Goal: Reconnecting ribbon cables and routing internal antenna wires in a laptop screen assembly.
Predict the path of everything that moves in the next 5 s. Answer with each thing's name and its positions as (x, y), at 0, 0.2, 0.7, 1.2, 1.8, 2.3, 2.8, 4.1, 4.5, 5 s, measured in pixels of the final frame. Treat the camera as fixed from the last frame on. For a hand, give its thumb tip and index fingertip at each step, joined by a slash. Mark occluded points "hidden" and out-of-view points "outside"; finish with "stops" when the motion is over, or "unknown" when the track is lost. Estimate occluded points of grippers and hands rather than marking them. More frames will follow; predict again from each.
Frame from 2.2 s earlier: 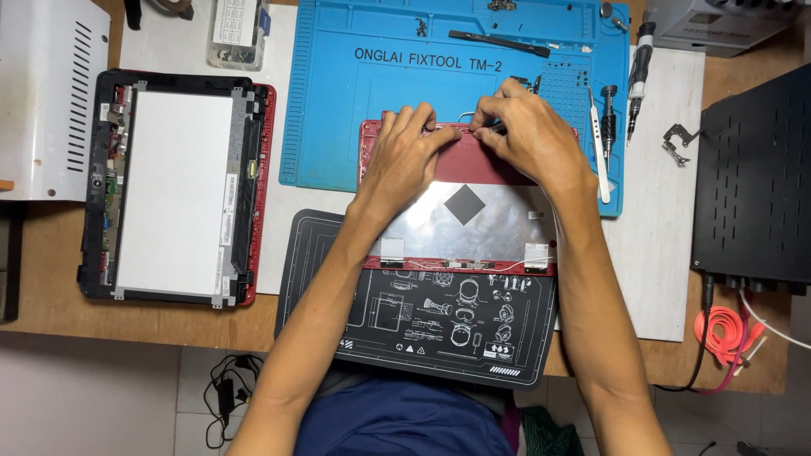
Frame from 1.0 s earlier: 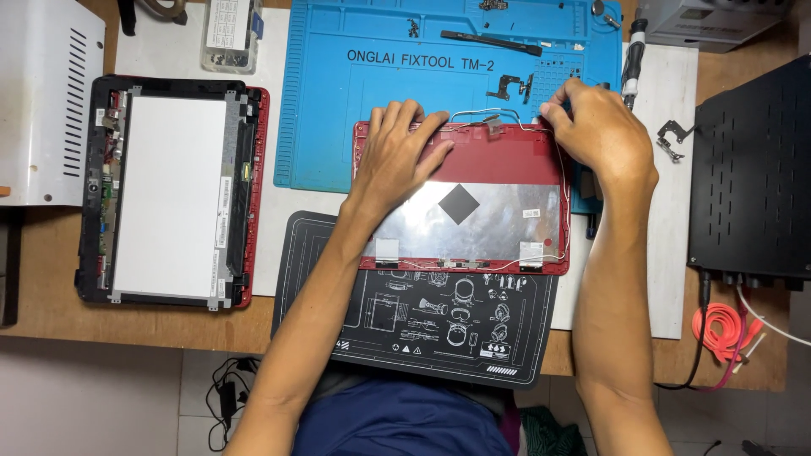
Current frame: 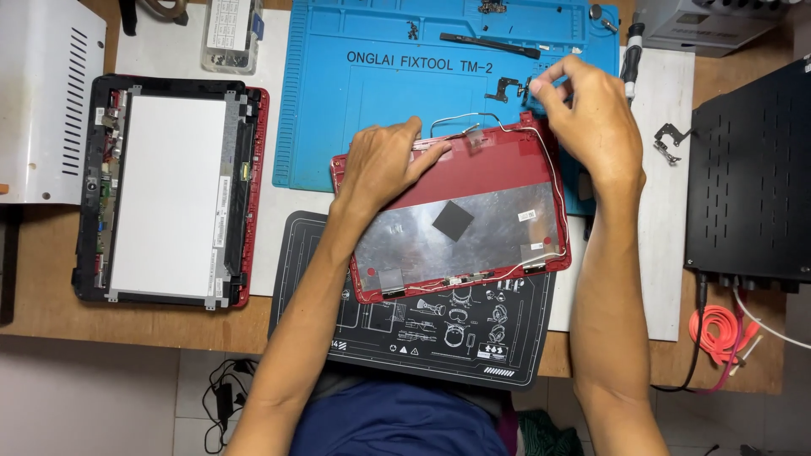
red laptop lid with foil lining: (451, 209) (437, 194) (429, 170) (455, 182) (420, 151) (433, 131) (442, 116) (458, 138) (421, 131) (444, 110)
thin white antenna wire: (539, 137) (513, 105) (437, 45) (390, 73) (278, 170) (332, 218) (349, 233) (362, 272) (350, 256) (381, 274)
left hand: (449, 146)/(407, 149) (421, 129)/(385, 142) (370, 116)/(340, 151) (389, 195)/(365, 167) (410, 225)/(378, 191) (470, 188)/(444, 185) (523, 232)/(535, 229) (371, 115)/(387, 105) (348, 129)/(358, 111) (377, 120)/(378, 94)
right hand: (539, 82)/(542, 90) (576, 41)/(573, 46) (507, 119)/(519, 93) (535, 93)/(557, 36) (552, 110)/(561, 72) (531, 124)/(557, 66) (529, 100)/(550, 66) (575, 60)/(561, 47) (586, 41)/(579, 32) (637, 16)/(624, 14)

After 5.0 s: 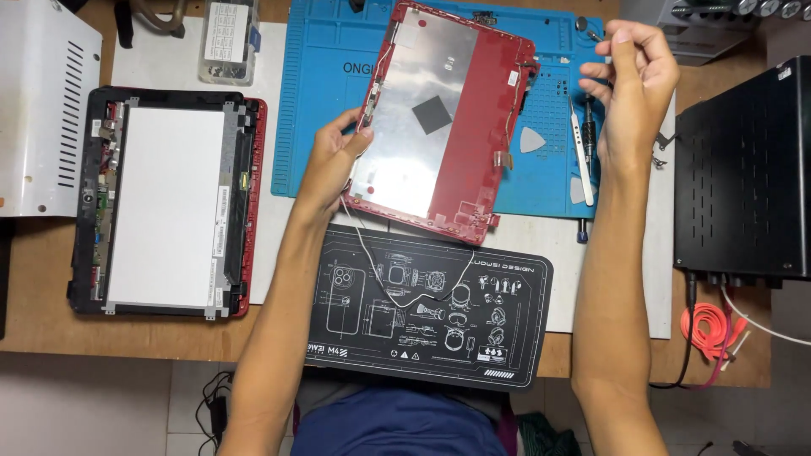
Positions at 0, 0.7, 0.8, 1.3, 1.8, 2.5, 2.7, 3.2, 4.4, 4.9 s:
red laptop lid with foil lining: (440, 120) (426, 109) (427, 109) (430, 107) (432, 110) (432, 111) (434, 110) (430, 110) (430, 111) (436, 118)
black metal hinge bracket: hidden (512, 104) (516, 105) (523, 117) (530, 129) stops
thin white antenna wire: (380, 281) (385, 278) (385, 278) (393, 286) (391, 285) (393, 291) (391, 288) (390, 285) (405, 288) (414, 281)
left hand: (374, 131)/(374, 105) (363, 123)/(362, 99) (363, 122)/(364, 100) (369, 123)/(371, 101) (366, 131)/(368, 114) (367, 126)/(375, 113) (367, 128)/(374, 117) (355, 109)/(377, 109) (356, 117)/(380, 120) (368, 133)/(383, 143)
right hand: (622, 30)/(609, 28) (528, 102)/(528, 82) (543, 105)/(536, 84) (489, 106)/(498, 103) (366, 219)/(369, 206) (360, 230)/(357, 227) (377, 218)/(367, 215) (377, 216)/(364, 208) (392, 216)/(373, 203) (390, 203)/(388, 183)

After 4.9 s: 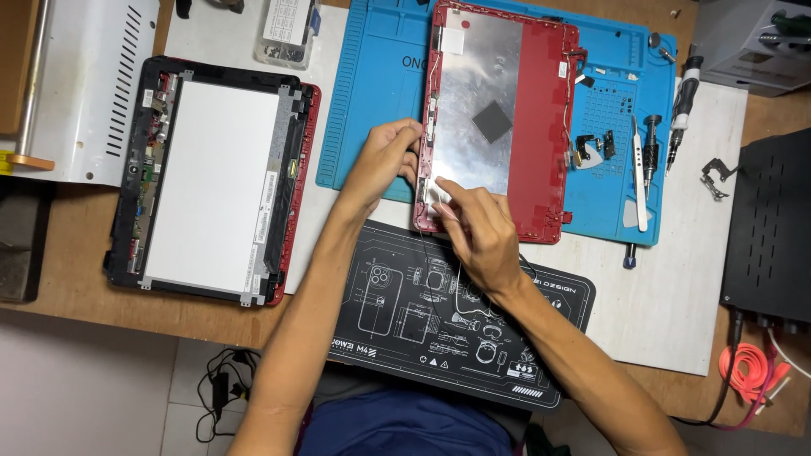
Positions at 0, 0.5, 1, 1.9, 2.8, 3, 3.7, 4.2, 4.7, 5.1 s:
left hand: (421, 131)/(435, 143) (425, 140)/(435, 153) (431, 145)/(436, 156) (431, 157)/(442, 137) (437, 165)/(444, 137) (436, 166)/(444, 137) (435, 175)/(444, 136) (427, 173)/(440, 135) (431, 174)/(443, 137) (440, 176)/(442, 139)
right hand: (441, 206)/(442, 186) (445, 208)/(445, 193) (433, 224)/(431, 219) (433, 215)/(440, 226) (444, 203)/(452, 223) (433, 212)/(446, 229) (438, 212)/(441, 227) (436, 211)/(440, 225) stops

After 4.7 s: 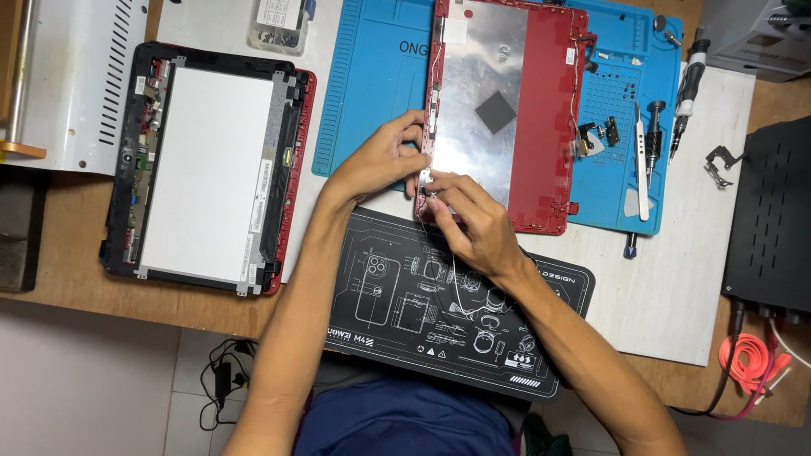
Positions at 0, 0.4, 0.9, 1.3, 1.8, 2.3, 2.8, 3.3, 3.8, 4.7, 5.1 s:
left hand: (429, 162)/(442, 124) (439, 164)/(441, 126) (440, 165)/(437, 127) (418, 147)/(443, 123) (420, 155)/(442, 125) (420, 157)/(443, 125) (421, 154)/(445, 124) (425, 142)/(439, 127) stops

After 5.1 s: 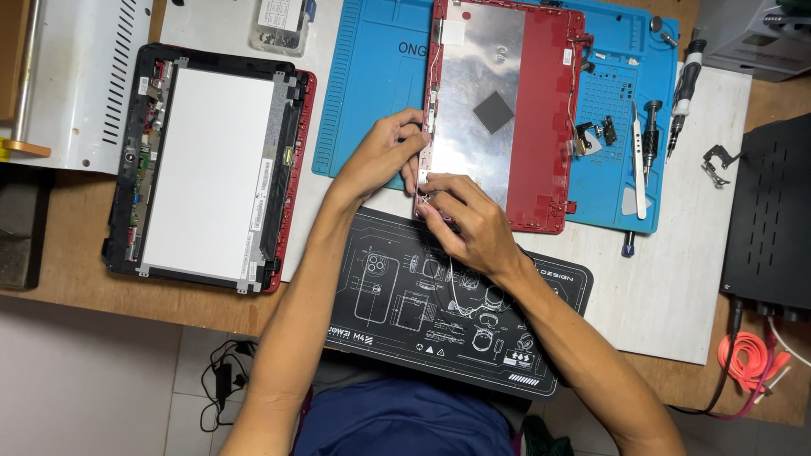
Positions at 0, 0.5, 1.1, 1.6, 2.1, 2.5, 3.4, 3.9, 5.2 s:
left hand: (426, 137)/(439, 124) (432, 136)/(439, 125) (425, 135)/(436, 126) (428, 136)/(438, 127) (428, 133)/(439, 122) (429, 132)/(438, 119) (414, 116)/(425, 101) (410, 113)/(423, 104) (396, 182)/(423, 200)
right hand: (421, 206)/(430, 215) (421, 206)/(428, 215) (420, 208)/(430, 215) (422, 207)/(431, 215) (421, 207)/(430, 215) (420, 206)/(431, 215) (429, 194)/(441, 203) (426, 198)/(435, 201) (437, 212)/(446, 216)

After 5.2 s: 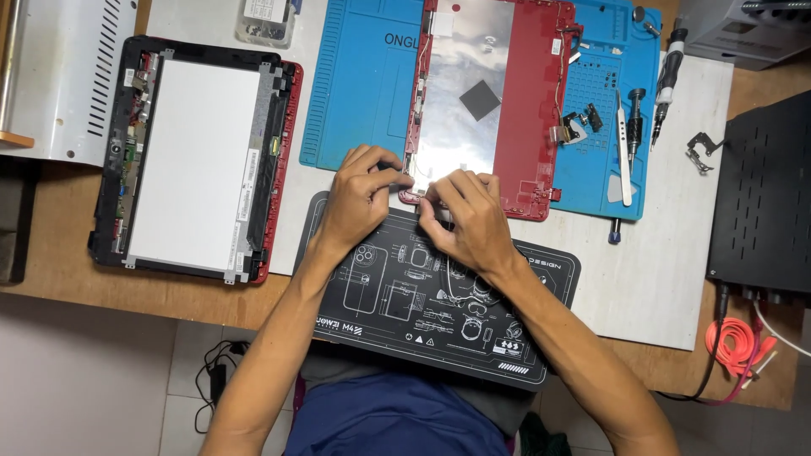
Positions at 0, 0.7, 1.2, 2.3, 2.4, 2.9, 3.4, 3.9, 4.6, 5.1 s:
left hand: (383, 172)/(410, 189) (385, 175)/(405, 193) (383, 172)/(405, 188) (399, 195)/(403, 195) (390, 193)/(404, 194) (375, 177)/(399, 185) (380, 181)/(400, 202) (374, 170)/(401, 178) (379, 177)/(408, 183) (380, 177)/(407, 183)
right hand: (424, 200)/(432, 205) (420, 200)/(428, 202) (418, 201)/(422, 201) (419, 198)/(422, 198) (419, 198)/(422, 198) (417, 202)/(422, 203) (419, 198)/(422, 196) (427, 192)/(421, 183) (425, 195)/(423, 191) (422, 197)/(419, 192)

